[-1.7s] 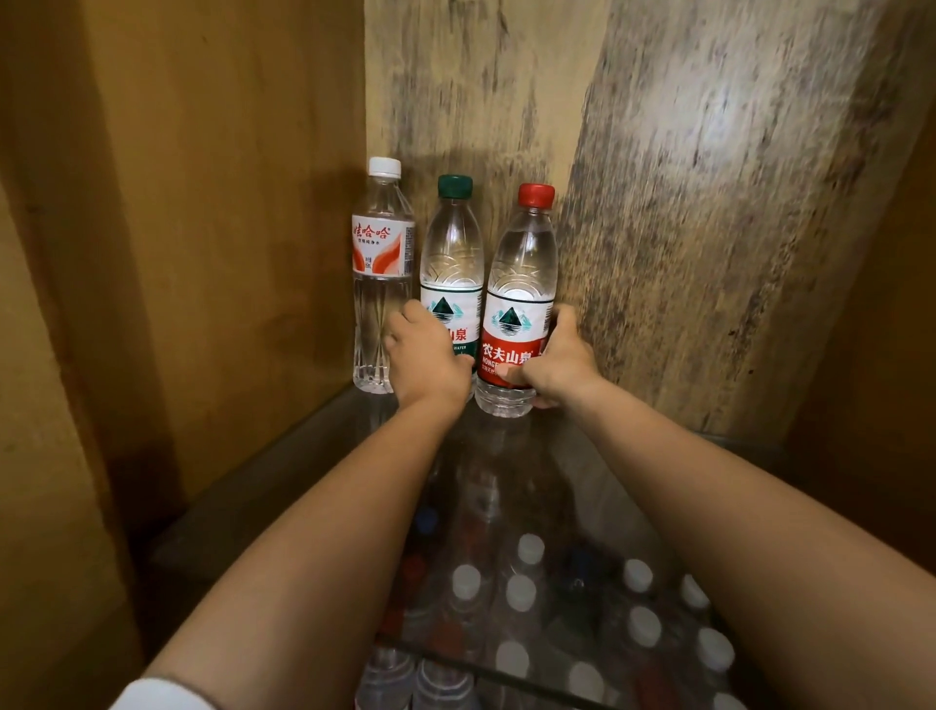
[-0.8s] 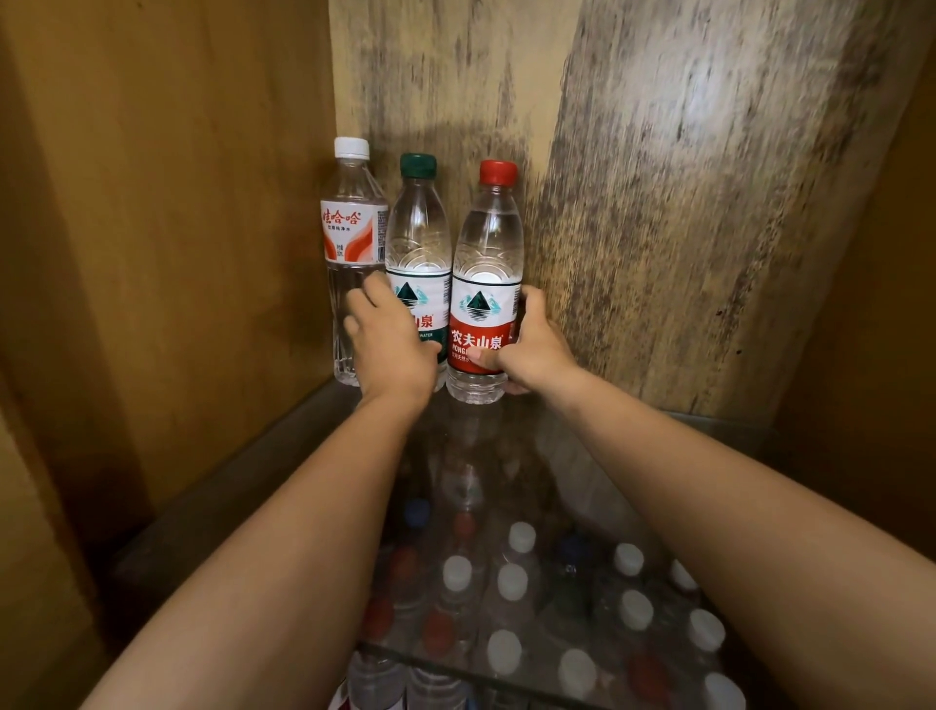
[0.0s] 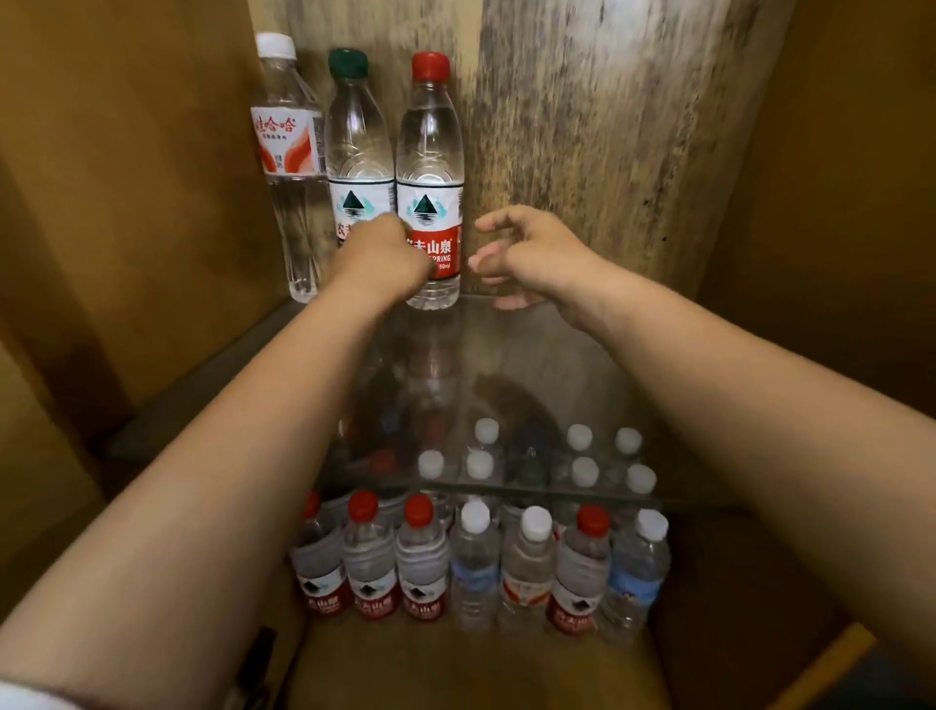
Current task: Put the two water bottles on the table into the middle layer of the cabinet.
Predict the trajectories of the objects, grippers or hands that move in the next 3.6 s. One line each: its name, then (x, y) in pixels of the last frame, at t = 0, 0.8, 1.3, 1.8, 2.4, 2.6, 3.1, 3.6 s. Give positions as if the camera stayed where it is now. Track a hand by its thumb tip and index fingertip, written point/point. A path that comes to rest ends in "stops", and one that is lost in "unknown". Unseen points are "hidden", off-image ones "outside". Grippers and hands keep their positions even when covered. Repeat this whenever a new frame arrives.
white-capped Wahaha water bottle: hidden hidden (784, 524) (800, 523) (802, 545) (813, 550) outside outside
white-capped Wahaha water bottle: hidden (829, 518) (829, 518) (831, 515) (843, 544) (845, 551) outside outside
left hand: (431, 259)/(413, 235) outside (865, 656)/(830, 606) (767, 481)/(735, 431) (780, 507)/(755, 484) (782, 523)/(762, 498) (891, 647)/(861, 612) outside
right hand: (467, 264)/(469, 227) outside outside (855, 505)/(840, 447) (902, 546)/(867, 507) (905, 564)/(869, 523) outside outside

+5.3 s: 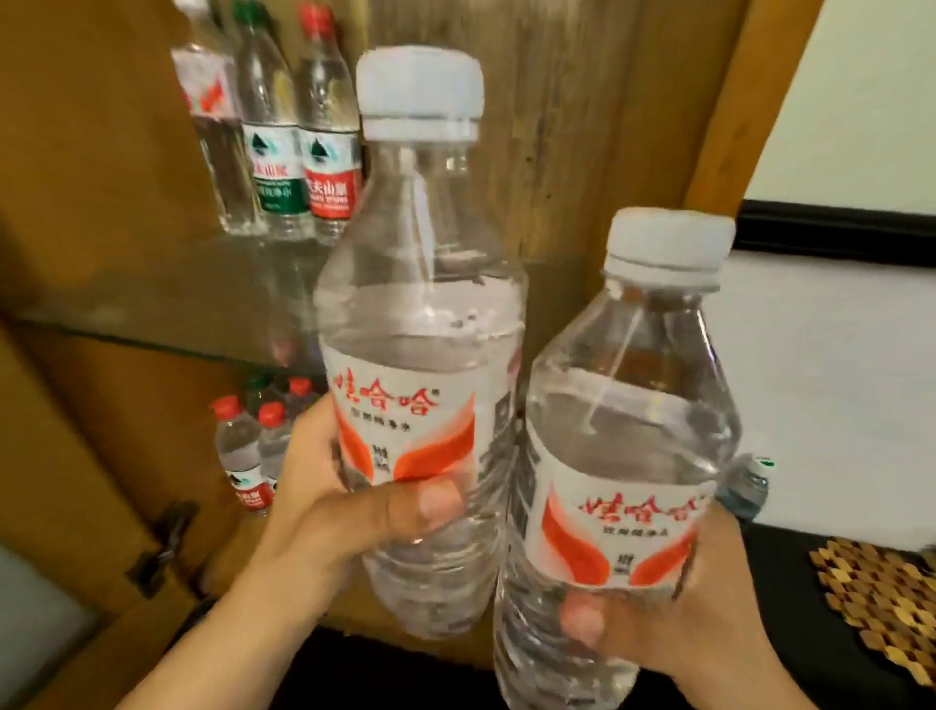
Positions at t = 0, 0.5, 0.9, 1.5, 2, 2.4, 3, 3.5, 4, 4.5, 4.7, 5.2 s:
white-capped Wahaha water bottle: (424, 359) (285, 75) (311, 145) (340, 150) (359, 145) (368, 139) (375, 140) (378, 137) (373, 135) stops
white-capped Wahaha water bottle: hidden (428, 130) (426, 166) (426, 161) (432, 154) (439, 152) (444, 150) (443, 147) (442, 147) (430, 137) stops
left hand: (472, 493)/(468, 358) (370, 175)/(340, 98) (364, 186)/(348, 147) (368, 245)/(333, 165) (380, 226)/(345, 164) (387, 217)/(351, 162) (379, 234)/(356, 153) (373, 219)/(343, 116) (367, 210)/(354, 96) (429, 210)/(429, 190) (445, 272)/(437, 264) (706, 552)/(698, 465)

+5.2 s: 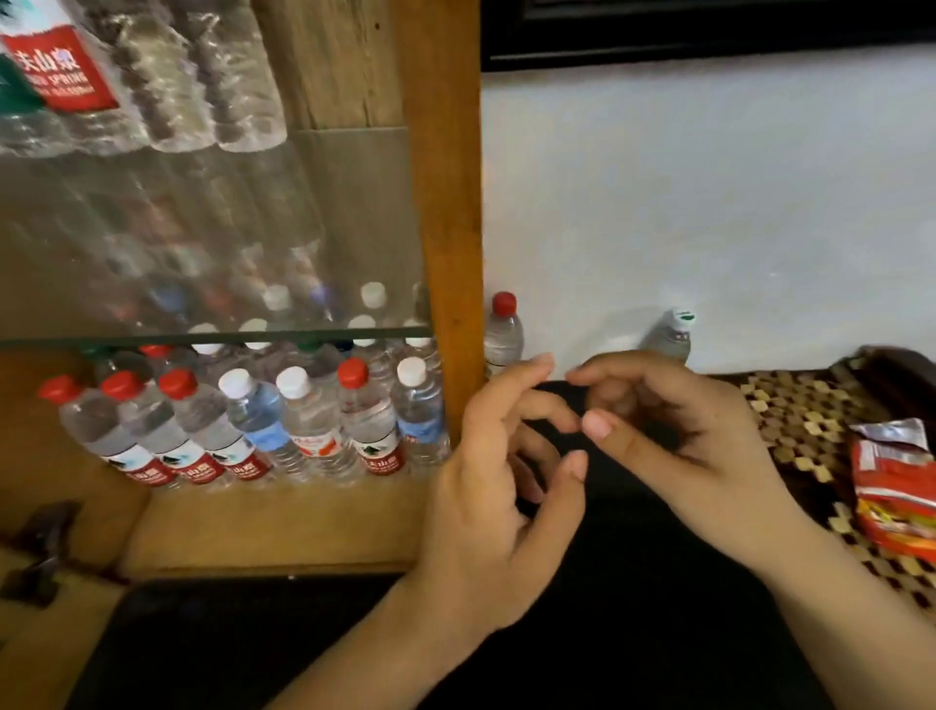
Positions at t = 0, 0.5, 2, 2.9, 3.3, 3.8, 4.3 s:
red-capped water bottle with red and white label: (503, 340) (503, 340) (576, 461) (564, 586) (549, 606) (301, 650) hidden
small C'estbon water bottle with dark green label: (668, 343) (668, 343) (655, 462) (633, 567) (625, 589) (514, 593) hidden
left hand: (580, 449)/(556, 350) (556, 378)/(493, 349) (593, 442)/(567, 413) (588, 621)/(547, 523) (575, 625)/(533, 540) (389, 656)/(292, 519) unknown
right hand: (581, 410)/(556, 373) (678, 351)/(685, 329) (654, 445)/(648, 418) (619, 599)/(631, 519) (608, 622)/(623, 541) (486, 649)/(523, 515) unknown

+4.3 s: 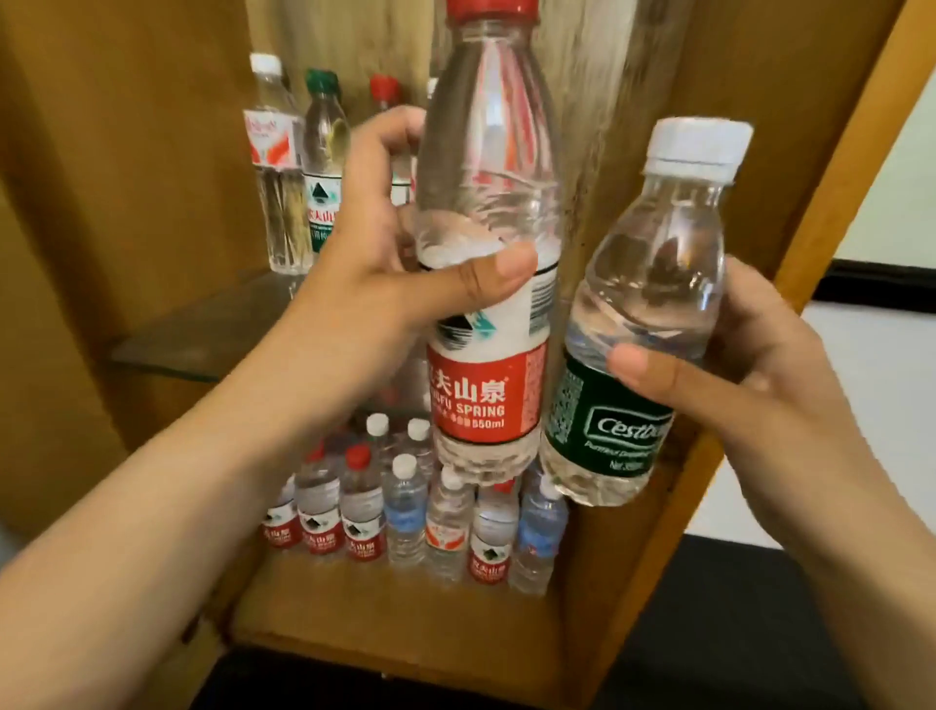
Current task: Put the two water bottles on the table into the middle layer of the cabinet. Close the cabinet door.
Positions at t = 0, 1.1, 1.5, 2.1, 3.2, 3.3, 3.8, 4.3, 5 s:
red-capped water bottle with red and white label: (488, 249) (505, 208) (527, 201) (543, 196) (551, 188) (550, 189) (550, 199) (550, 199) hidden
small C'estbon water bottle with dark green label: (638, 322) (583, 253) (583, 246) (590, 233) (595, 226) (594, 226) (595, 226) (683, 328) hidden
left hand: (513, 275)/(454, 147) (509, 315)/(482, 222) (532, 299)/(502, 238) (549, 276)/(511, 217) (547, 274)/(516, 165) (546, 271)/(516, 170) (528, 319)/(528, 283) (348, 699)/(386, 669) unknown
right hand: (602, 369)/(625, 245) (551, 282)/(628, 209) (566, 289)/(631, 212) (583, 273)/(631, 232) (592, 269)/(637, 223) (590, 270)/(641, 218) (560, 291)/(588, 256) (479, 655)/(449, 632) unknown

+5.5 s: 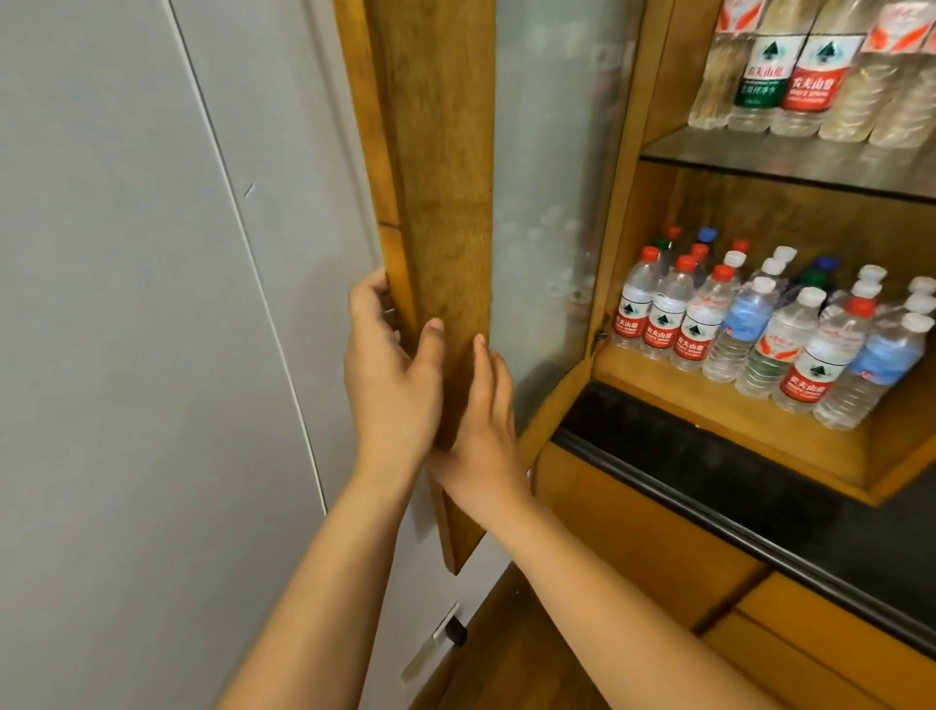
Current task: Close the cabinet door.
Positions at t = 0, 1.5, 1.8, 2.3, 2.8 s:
wooden cabinet door with frosted glass: (505, 234) (745, 208) (746, 205) (747, 200) (756, 201)
left hand: (434, 311)/(407, 269) outside outside outside outside
right hand: (399, 431)/(478, 328) outside outside outside outside

